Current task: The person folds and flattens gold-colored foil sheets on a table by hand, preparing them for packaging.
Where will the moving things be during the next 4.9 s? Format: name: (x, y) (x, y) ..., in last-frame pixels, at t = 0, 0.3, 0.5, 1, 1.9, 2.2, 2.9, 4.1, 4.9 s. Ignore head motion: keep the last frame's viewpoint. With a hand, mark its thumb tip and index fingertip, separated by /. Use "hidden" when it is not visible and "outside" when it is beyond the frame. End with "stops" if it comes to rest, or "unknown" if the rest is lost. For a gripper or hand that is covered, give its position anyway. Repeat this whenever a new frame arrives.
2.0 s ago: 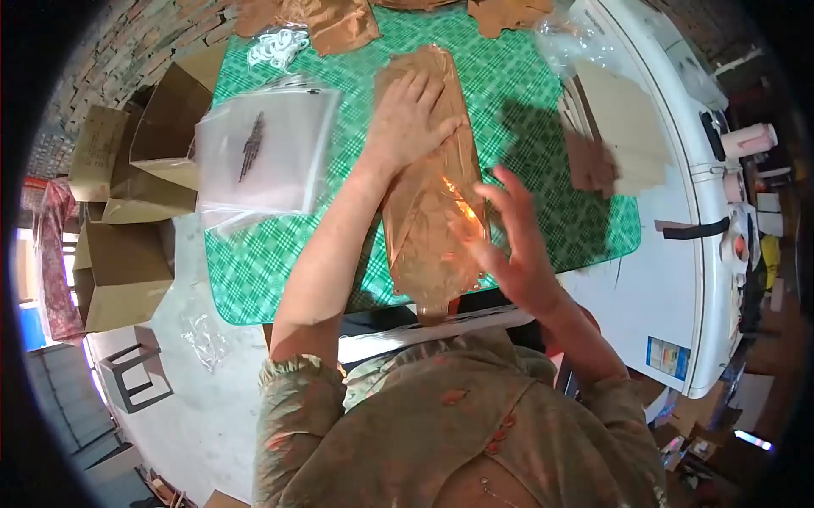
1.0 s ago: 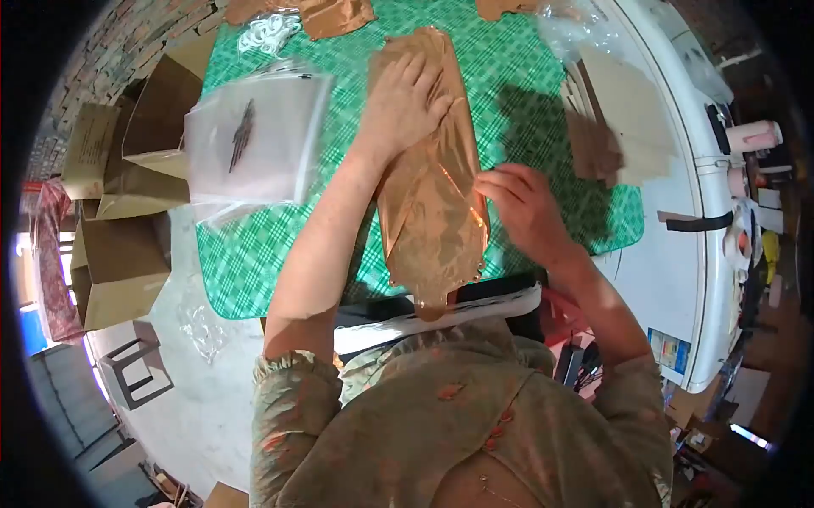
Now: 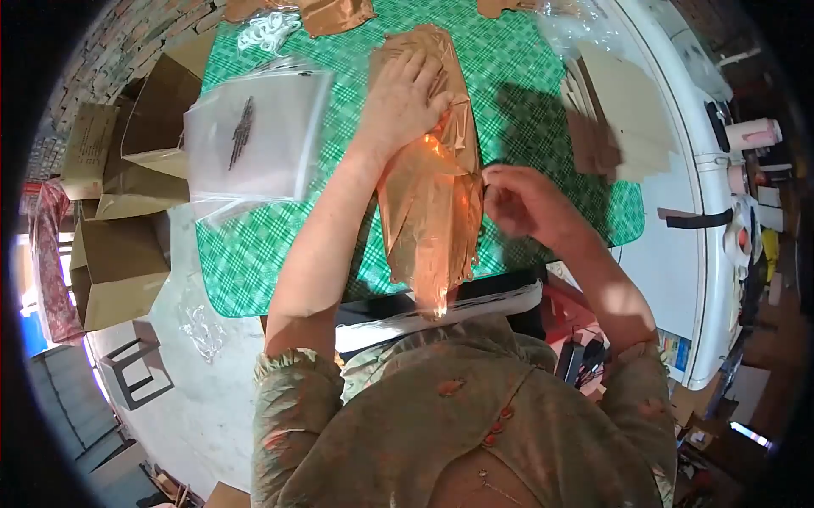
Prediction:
gold foil sheet: (429, 166) (428, 163) (429, 162) (431, 163) (429, 211) (431, 211) (432, 151) (420, 109) (434, 195)
left hand: (448, 93)/(433, 59) (448, 93)/(434, 59) (448, 93)/(434, 60) (445, 88)/(436, 54) (447, 142)/(442, 102) (442, 143)/(451, 103) (393, 155)/(407, 149) (387, 177)/(378, 174) (387, 222)/(392, 202)
right hand: (490, 174)/(484, 187) (481, 186)/(478, 157) (475, 169)/(465, 136) (467, 189)/(444, 164) (463, 258)/(436, 233) (463, 257)/(435, 238) (476, 193)/(440, 165) (445, 104)/(432, 117) (468, 210)/(461, 181)

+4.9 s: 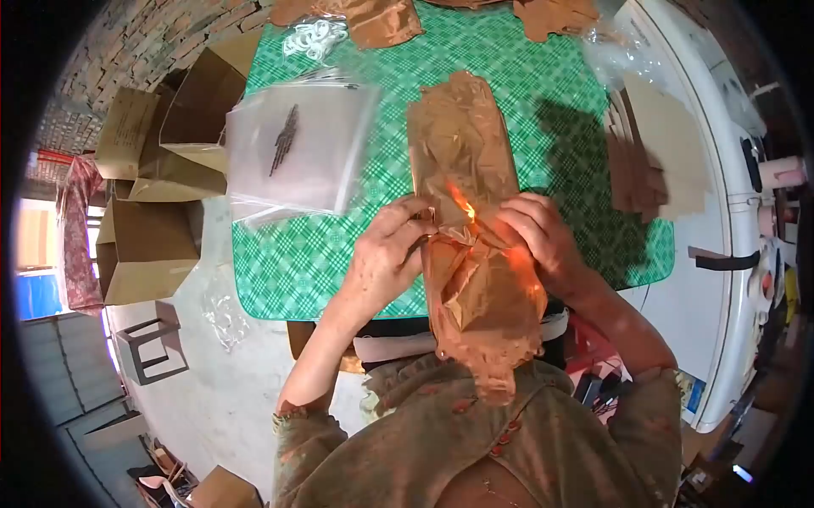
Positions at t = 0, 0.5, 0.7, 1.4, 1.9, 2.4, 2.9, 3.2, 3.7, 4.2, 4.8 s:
gold foil sheet: (473, 224) (470, 227) (472, 227) (471, 227) (457, 146) (468, 139) (478, 135) (479, 135) (479, 135) (475, 134) (452, 184)
left hand: (424, 245)/(431, 227) (427, 246)/(433, 227) (426, 246)/(435, 226) (416, 238)/(416, 227) (417, 209)/(407, 214) (417, 191)/(408, 188) (423, 151)/(419, 149) (424, 142)/(420, 142) (428, 139)/(425, 143) (427, 139)/(425, 144) (398, 206)/(397, 204)
right hand: (505, 241)/(501, 212) (507, 239)/(495, 223) (506, 239)/(495, 222) (506, 237)/(498, 219) (509, 187)/(512, 187) (519, 185)/(527, 154) (518, 188)/(528, 157) (517, 192)/(525, 162) (560, 141)/(555, 119) (527, 136)/(518, 109) (496, 176)/(481, 146)

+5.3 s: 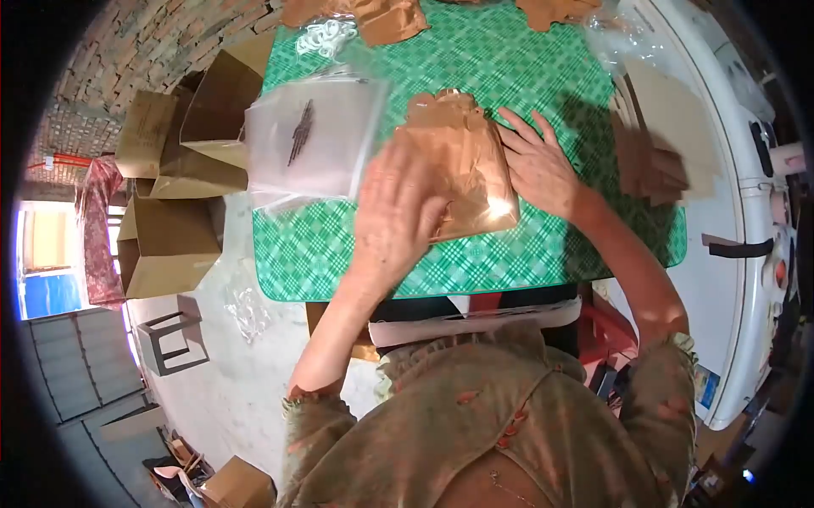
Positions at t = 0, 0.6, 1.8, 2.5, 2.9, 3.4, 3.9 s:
left hand: (438, 199)/(425, 149) (481, 225)/(485, 176) (481, 226)/(482, 167) (482, 228)/(487, 175) (484, 229)/(490, 178) (483, 228)/(482, 168) (483, 227)/(480, 168)
right hand: (501, 163)/(484, 134) (498, 166)/(482, 137) (486, 143)/(492, 138) (465, 118)/(452, 104) (460, 118)/(450, 108) (506, 148)/(508, 130) (497, 165)/(501, 161)

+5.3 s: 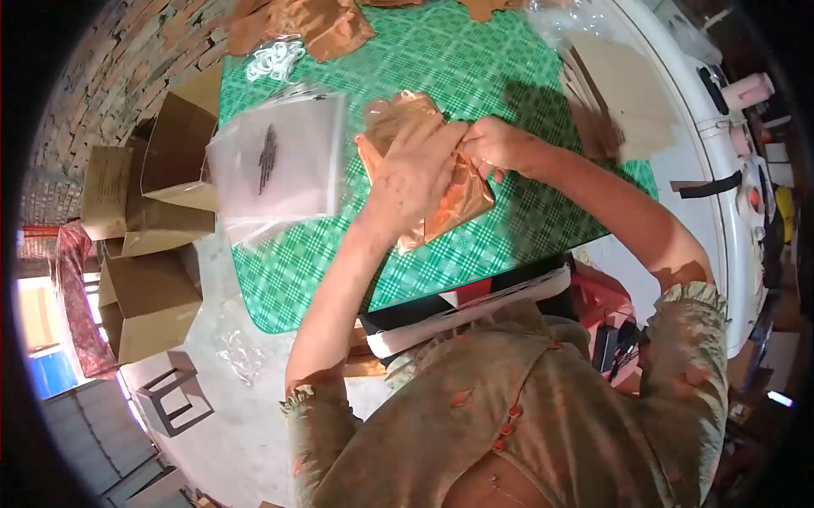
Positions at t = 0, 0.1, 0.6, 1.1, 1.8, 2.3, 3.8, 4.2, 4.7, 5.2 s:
left hand: (453, 162)/(464, 125) (444, 151)/(461, 118) (449, 135)/(448, 126) (453, 134)/(453, 132) (449, 137)/(445, 132) (446, 136)/(448, 133) (453, 141)/(444, 132) (454, 142)/(445, 132) (407, 113)/(398, 99) (378, 194)/(367, 198)
right hand: (456, 152)/(463, 165) (455, 151)/(462, 165) (458, 149)/(465, 165) (459, 148)/(460, 161) (460, 149)/(464, 163) (488, 190)/(495, 182) (464, 217)/(460, 191) (425, 259)/(432, 179) (424, 254)/(427, 181) (422, 249)/(430, 179)

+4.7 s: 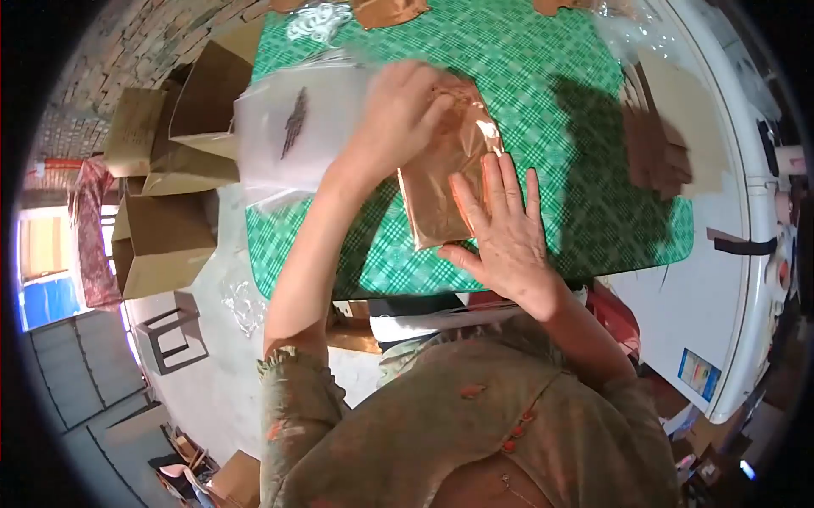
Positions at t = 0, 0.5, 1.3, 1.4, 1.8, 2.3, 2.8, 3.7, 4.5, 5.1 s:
gold foil sheet: (450, 163) (449, 166) (446, 165) (447, 161) (449, 162) (453, 159) (452, 159) (452, 153) (497, 234) (506, 226)
left hand: (450, 99)/(443, 83) (405, 180)/(392, 182) (467, 227)/(445, 168) (469, 226)/(446, 167) (475, 228)/(464, 173) (476, 231)/(468, 177) (474, 229)/(470, 173) (472, 230)/(451, 166) (442, 210)/(455, 153) (496, 207)/(511, 161)
right hand: (442, 251)/(460, 175) (441, 245)/(463, 174) (452, 245)/(463, 174) (453, 243)/(463, 174) (485, 227)/(485, 174) (494, 139)/(488, 101) (453, 105)/(478, 89) (473, 146)/(476, 143) (544, 237)/(535, 228) (549, 235)/(539, 216)

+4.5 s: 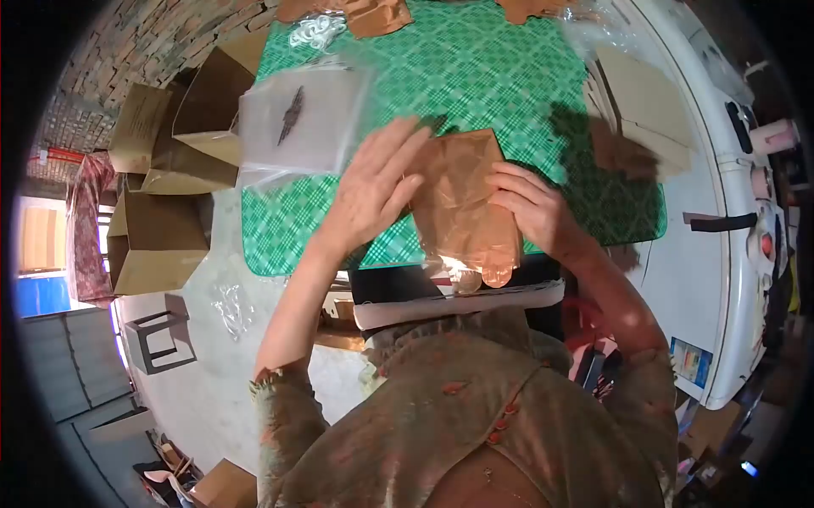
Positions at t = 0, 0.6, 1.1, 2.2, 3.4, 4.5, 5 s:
gold foil sheet: (464, 206) (473, 200) (470, 205) (466, 209) (461, 199) (461, 193) (458, 182)
left hand: (412, 179)/(423, 129) (464, 183)/(477, 143) (463, 186)/(478, 143) (461, 189)/(479, 148) (414, 258)/(441, 218) (429, 248)/(434, 225) (432, 223)/(418, 224)
right hand: (508, 208)/(499, 198) (514, 207)/(503, 190) (492, 227)/(494, 165) (506, 246)/(495, 225) (510, 225)/(501, 209) (516, 228)/(510, 217) (515, 219)/(514, 211)

